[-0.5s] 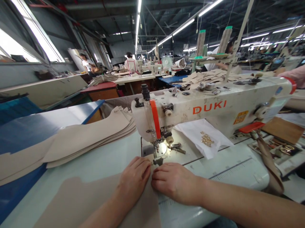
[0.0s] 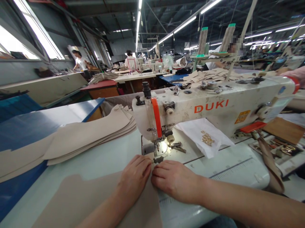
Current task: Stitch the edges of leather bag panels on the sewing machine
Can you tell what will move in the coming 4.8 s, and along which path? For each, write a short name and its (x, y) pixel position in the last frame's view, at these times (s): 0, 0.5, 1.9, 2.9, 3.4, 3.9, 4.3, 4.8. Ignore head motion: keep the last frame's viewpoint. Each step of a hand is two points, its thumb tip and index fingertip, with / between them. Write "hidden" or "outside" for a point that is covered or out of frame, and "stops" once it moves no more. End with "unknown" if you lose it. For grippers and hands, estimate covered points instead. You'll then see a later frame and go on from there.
beige leather bag panel: (101, 208) (99, 210) (116, 181) (114, 188) (114, 186) stops
left hand: (151, 164)/(153, 167) (150, 165)/(154, 166) (157, 148)/(159, 150) (158, 153)/(159, 156) stops
right hand: (155, 187)/(156, 185) (154, 177)/(153, 175) (161, 161)/(161, 159) (160, 171)/(163, 170) (160, 167)/(162, 166) (160, 166)/(162, 167) (159, 167)/(162, 166) (160, 170)/(162, 168)

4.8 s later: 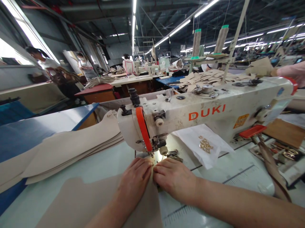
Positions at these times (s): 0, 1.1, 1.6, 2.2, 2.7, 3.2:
beige leather bag panel: (100, 209) (100, 207) (103, 198) (101, 206) (101, 201) (103, 197)
left hand: (154, 167)/(154, 170) (151, 164)/(154, 163) (151, 161)/(154, 160) (148, 165)/(153, 160) (148, 168)/(153, 162) (148, 165)/(155, 160)
right hand: (155, 184)/(157, 182) (155, 177)/(156, 174) (156, 172)/(155, 171) (156, 175)/(156, 174) (154, 176)/(157, 175) (155, 173)/(156, 172)

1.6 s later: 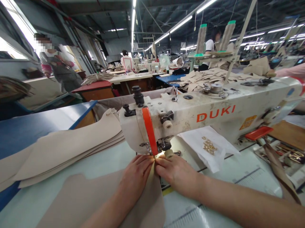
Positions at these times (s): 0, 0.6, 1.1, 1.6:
beige leather bag panel: (103, 204) (102, 212) (101, 207) (103, 203)
left hand: (154, 163)/(157, 162) (151, 168)/(155, 162) (151, 170)/(156, 163) (151, 167)/(157, 162)

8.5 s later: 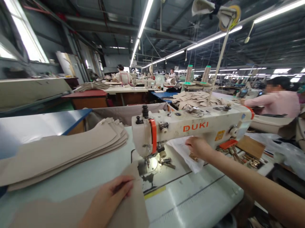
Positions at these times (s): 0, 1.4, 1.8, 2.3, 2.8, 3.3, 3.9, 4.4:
beige leather bag panel: (83, 212) outside stops
small gold metal ring: hidden (133, 193) (139, 188) (137, 190) (136, 188) (135, 190) (132, 195) (136, 190)
small beige leather tab: hidden (130, 195) (134, 190) (134, 191) (134, 190) (133, 188) (130, 197) (135, 192)
left hand: (132, 182)/(134, 183) (134, 192)/(131, 193) (135, 189)/(132, 191) (134, 190)/(131, 192) (135, 190)/(132, 192) (135, 187)/(136, 186) (130, 196)/(131, 198) (136, 194)/(130, 192)
right hand: (187, 148)/(185, 150) (131, 195)/(136, 192) (137, 187)/(138, 184) (138, 188)/(136, 185) (136, 188)/(139, 187) (134, 187)/(138, 187) (134, 202)/(136, 199) (138, 191)/(141, 194)

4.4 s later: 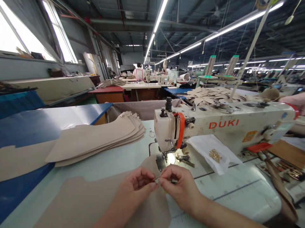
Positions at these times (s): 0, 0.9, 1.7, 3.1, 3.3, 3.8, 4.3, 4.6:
beige leather bag panel: (104, 205) (104, 205) (105, 224) (107, 220) (107, 219) (107, 218) (106, 222) (107, 222)
left hand: (159, 184)/(153, 182) (153, 179)/(154, 174) (156, 185)/(157, 176) (160, 175)/(162, 180) (161, 175)/(163, 179) (162, 175)/(164, 178) (162, 177)/(164, 178) (162, 175)/(166, 176)
right hand: (160, 182)/(163, 185) (163, 182)/(162, 187) (163, 177)/(163, 180) (165, 203)/(165, 202) (165, 203)/(165, 202) (166, 203)/(166, 202) (164, 193)/(164, 190) (165, 191)/(166, 189)

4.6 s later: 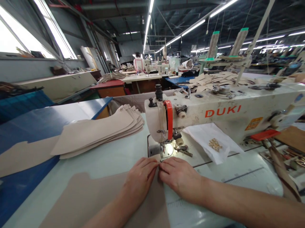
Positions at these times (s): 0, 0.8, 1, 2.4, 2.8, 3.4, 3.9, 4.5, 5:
beige leather bag panel: (107, 206) (124, 179) (124, 179) (120, 190) (120, 188) (121, 187) (120, 187) (122, 178) (121, 179)
left hand: (157, 166)/(161, 166) (163, 150)/(166, 151) (163, 150)/(166, 151) (162, 153)/(166, 151) (161, 154)/(165, 151) (163, 150)/(165, 152) (163, 156)/(165, 159) (165, 156)/(164, 159) (166, 157)/(164, 159)
right hand: (161, 180)/(162, 178) (168, 162)/(167, 161) (168, 163)/(167, 161) (168, 165)/(166, 163) (168, 166)/(167, 165) (167, 163)/(166, 161) (166, 171)/(167, 170) stops

